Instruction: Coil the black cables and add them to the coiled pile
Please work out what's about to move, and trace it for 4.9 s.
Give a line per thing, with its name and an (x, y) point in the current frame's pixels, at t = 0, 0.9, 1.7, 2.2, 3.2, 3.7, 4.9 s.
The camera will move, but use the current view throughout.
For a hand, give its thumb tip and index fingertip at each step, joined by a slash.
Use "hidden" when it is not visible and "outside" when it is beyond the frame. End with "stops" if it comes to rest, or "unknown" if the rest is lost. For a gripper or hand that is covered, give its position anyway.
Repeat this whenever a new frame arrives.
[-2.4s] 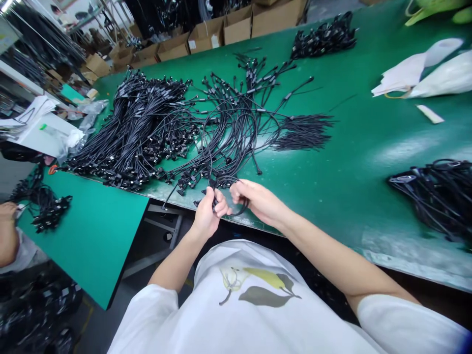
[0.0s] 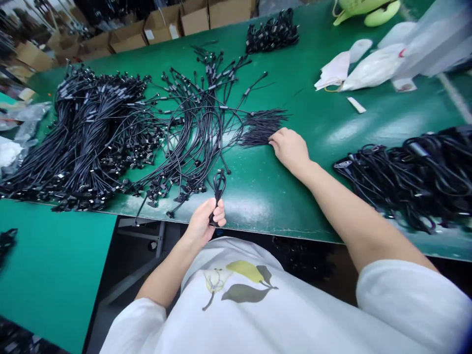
black cable: (218, 195) (213, 210) (201, 192) (194, 210) (230, 199) (250, 208) hidden
left hand: (217, 197)/(220, 206) (220, 208)/(219, 214) (203, 198)/(207, 191) (190, 192)/(203, 205) (232, 207)/(229, 195) (246, 197)/(249, 213) (183, 174)/(181, 171)
right hand: (271, 142)/(269, 142) (220, 215)/(217, 214) (208, 189)/(213, 197) (208, 209)/(213, 214) (227, 199)/(226, 184) (251, 184)/(251, 180) unknown

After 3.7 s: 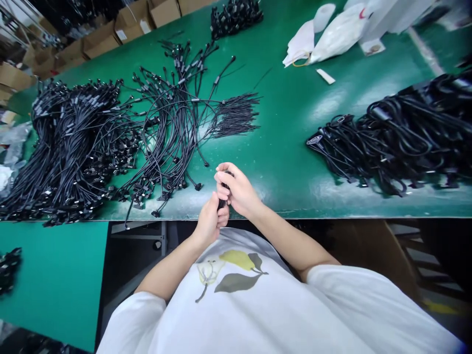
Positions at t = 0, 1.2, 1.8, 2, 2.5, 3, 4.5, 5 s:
black cable: hidden hidden hidden hidden (107, 135) (158, 197) (197, 121) (196, 118)
left hand: (218, 187)/(226, 201) (164, 173)/(162, 171) (162, 181)/(164, 178) (160, 176)/(162, 173) (88, 206)/(100, 204) (145, 204)/(159, 198) (126, 214)/(132, 216) (88, 198)/(102, 208)

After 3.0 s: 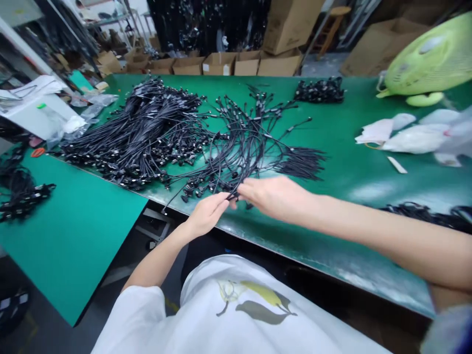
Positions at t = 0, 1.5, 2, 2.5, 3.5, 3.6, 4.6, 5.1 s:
black cable: (233, 196) (300, 149) (293, 147) (239, 135) (243, 162) (246, 159) (243, 192) (251, 206)
left hand: (226, 196)/(233, 197) (188, 197)/(188, 201) (165, 168)/(167, 182) (188, 180)/(190, 188) (213, 185)/(216, 168) (210, 181)/(215, 168) (243, 201)/(243, 210) (243, 201)/(245, 211)

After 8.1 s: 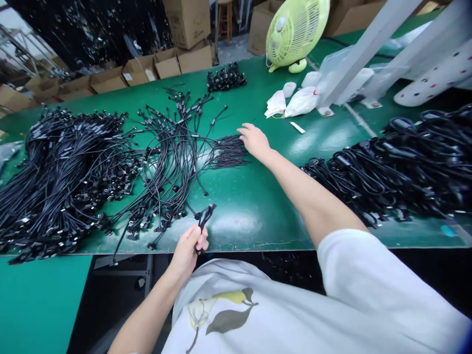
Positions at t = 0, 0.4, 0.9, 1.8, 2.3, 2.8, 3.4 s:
black cable: (203, 221) (190, 216) (196, 216) (189, 251) (180, 210) (193, 211) (197, 221)
black twist tie: hidden (242, 145) (201, 225) hidden hidden hidden hidden
left hand: (201, 225)/(204, 235) (189, 218)/(195, 224) (194, 220)/(202, 216) (194, 232)/(193, 238) (169, 206)/(181, 206) (185, 215)/(199, 224) (194, 227)/(201, 237)
right hand: (242, 139)/(238, 137) (250, 149)/(250, 151) (204, 226)/(206, 228) (196, 234)/(203, 237) (185, 205)/(188, 213) (199, 214)/(201, 217) (202, 215)/(204, 218)

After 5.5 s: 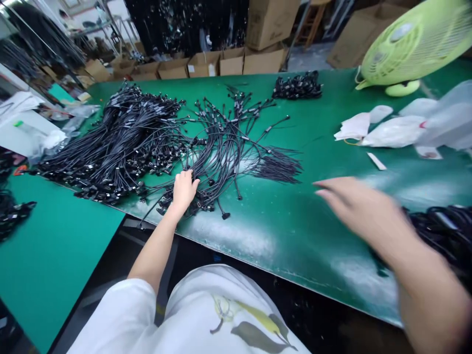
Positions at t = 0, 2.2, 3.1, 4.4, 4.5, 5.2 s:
black cable: hidden (218, 183) (194, 194) (220, 228) stops
left hand: (199, 181)/(197, 172) (163, 197)/(166, 202) (171, 200)/(182, 191) (213, 229)/(221, 238) (220, 234)/(225, 239) (216, 221)/(221, 236)

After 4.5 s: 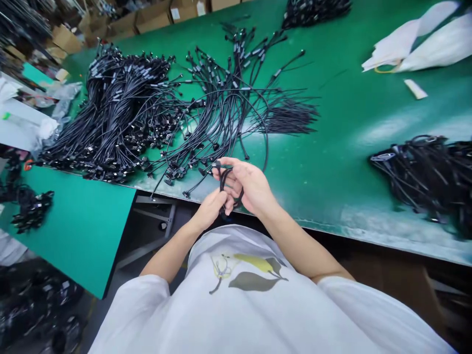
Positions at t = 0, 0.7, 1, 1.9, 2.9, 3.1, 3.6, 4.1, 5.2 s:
black cable: (227, 187) (228, 186) (223, 182) (242, 200) (247, 210) (255, 207) (238, 173) (239, 178) (222, 182)
left hand: (231, 192)/(236, 198) (226, 181)/(232, 195) (213, 175)/(225, 183) (242, 193)/(250, 209) (254, 207)/(254, 220) (248, 205)/(246, 217) (241, 178)/(239, 189) (243, 183)/(244, 190) (222, 188)/(230, 191)
right hand: (235, 163)/(223, 166) (229, 158)/(226, 160) (230, 172)/(230, 176) (246, 156)/(241, 170) (257, 209)/(259, 213) (270, 192)/(268, 193) (305, 126)/(304, 124) (314, 130)/(310, 133) (280, 155)/(280, 151)

